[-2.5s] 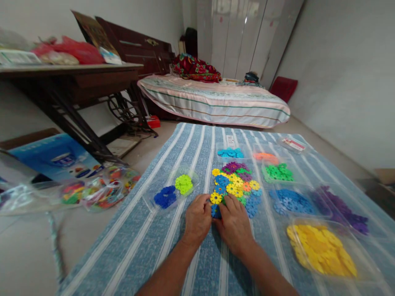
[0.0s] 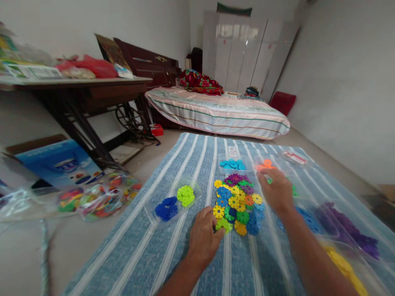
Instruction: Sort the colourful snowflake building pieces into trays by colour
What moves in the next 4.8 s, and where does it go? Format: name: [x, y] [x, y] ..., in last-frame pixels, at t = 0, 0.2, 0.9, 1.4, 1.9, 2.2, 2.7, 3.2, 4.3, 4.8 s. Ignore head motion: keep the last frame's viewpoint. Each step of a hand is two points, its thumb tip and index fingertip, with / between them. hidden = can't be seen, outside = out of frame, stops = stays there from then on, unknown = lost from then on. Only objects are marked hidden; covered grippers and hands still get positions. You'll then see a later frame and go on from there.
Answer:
lime green snowflake piece: [222, 224] [221, 224] [187, 193] hidden hidden hidden hidden hidden hidden hidden
yellow snowflake piece: [218, 211] [218, 211] [218, 211] [218, 211] hidden hidden hidden [263, 199] hidden hidden
left hand: [219, 229]/[217, 230] [217, 227]/[217, 232] [184, 193]/[183, 199] [194, 188]/[190, 188] [225, 208]/[222, 203] [224, 205]/[222, 203] [228, 195]/[227, 203] [266, 199]/[265, 203] [237, 184]/[237, 191] [238, 186]/[237, 187]
right hand: [259, 174]/[259, 174] [250, 207]/[247, 205] [256, 214]/[254, 212] [257, 212]/[254, 211] [257, 211]/[253, 209] [257, 211]/[253, 209] [256, 210]/[252, 209] [254, 208]/[249, 206] [254, 209]/[249, 209] [253, 210]/[248, 210]

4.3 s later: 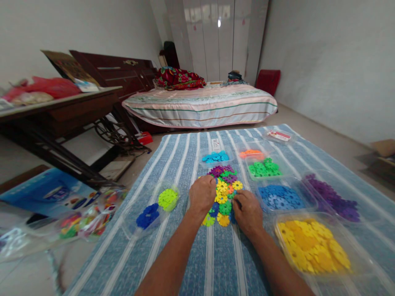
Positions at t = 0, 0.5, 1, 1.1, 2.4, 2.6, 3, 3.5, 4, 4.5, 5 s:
yellow snowflake piece: hidden hidden hidden hidden [203, 198] [204, 198] [205, 198] [222, 199] hidden hidden hidden
left hand: [214, 180]/[216, 186] [216, 182]/[217, 182] [209, 189]/[207, 187] [211, 191]/[209, 188] [292, 217]/[286, 219] [225, 197]/[227, 202] [207, 202]/[204, 200] [225, 203]/[223, 200] [244, 209]/[246, 209] [210, 213]/[209, 206] [209, 213]/[209, 205]

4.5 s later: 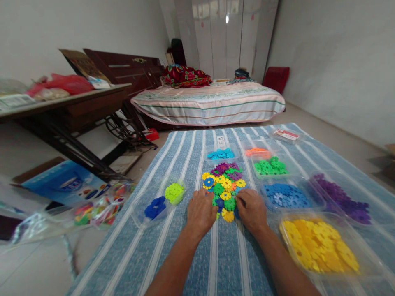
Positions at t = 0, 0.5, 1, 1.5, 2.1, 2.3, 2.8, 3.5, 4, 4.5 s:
dark blue snowflake piece: [220, 205] [220, 205] [220, 205] [220, 205] [220, 203] [220, 203] [164, 201] hidden hidden hidden
left hand: [215, 207]/[214, 200] [213, 207]/[213, 200] [211, 189]/[210, 195] [241, 164]/[241, 165] [218, 206]/[219, 205] [218, 206]/[218, 207] [164, 198]/[164, 203] [201, 207]/[203, 212] [216, 212]/[218, 213] [211, 212]/[212, 213]

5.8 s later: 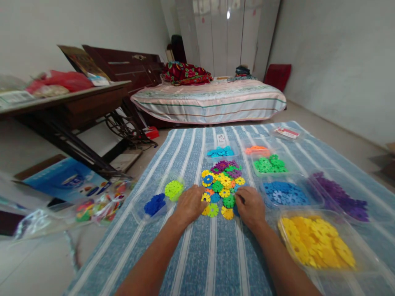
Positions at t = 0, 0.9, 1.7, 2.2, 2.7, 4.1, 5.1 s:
lime green snowflake piece: [213, 210] [213, 210] [213, 210] [213, 210] [213, 210] [171, 186] hidden
left hand: [204, 203]/[205, 195] [255, 207]/[261, 208] [202, 215]/[202, 211] [205, 210]/[202, 212] [242, 205]/[244, 207] [169, 180]/[171, 181] [226, 217]/[223, 215]

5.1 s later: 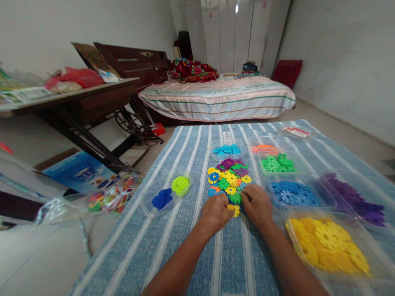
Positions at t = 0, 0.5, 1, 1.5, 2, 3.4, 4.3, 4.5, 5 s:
pile of mixed snowflake pieces: [230, 183] [230, 183] [230, 183] [229, 180] [233, 181] [230, 189] [226, 195] [226, 198] [229, 206]
yellow snowflake piece: [234, 210] [221, 207] hidden hidden hidden hidden hidden hidden hidden
left hand: [231, 213]/[228, 211] [219, 205]/[219, 200] [259, 195]/[263, 197] [217, 184]/[216, 179] [227, 179]/[219, 171] [249, 174]/[242, 166] [243, 180]/[238, 179] [242, 176]/[234, 172] [223, 195]/[220, 185]
right hand: [244, 194]/[240, 196] [244, 193]/[240, 196] [250, 188]/[245, 186] [247, 191]/[246, 184] [242, 189]/[246, 181] [247, 186]/[245, 181] stops

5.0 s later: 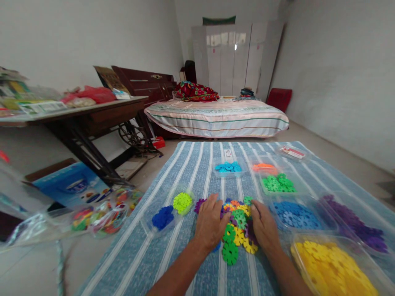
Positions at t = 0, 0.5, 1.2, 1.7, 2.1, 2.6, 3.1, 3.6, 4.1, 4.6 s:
purple snowflake piece: hidden hidden [249, 243] [265, 246] [361, 219] hidden hidden hidden hidden hidden
purple snowflake piece: hidden hidden hidden hidden hidden hidden [230, 217] [356, 211] hidden hidden
left hand: [228, 215]/[224, 203] [227, 212]/[228, 202] [219, 212]/[221, 202] [220, 210]/[219, 202] [220, 211]/[220, 202] [221, 216]/[220, 202] [219, 213]/[217, 201] stops
right hand: [253, 207]/[250, 202] [251, 210]/[245, 205] [250, 246]/[248, 239] [272, 243]/[275, 248] [370, 206]/[376, 215] [250, 215]/[249, 211] [235, 208]/[235, 213] [367, 208]/[369, 210] [382, 222]/[386, 222] [378, 232]/[374, 226]

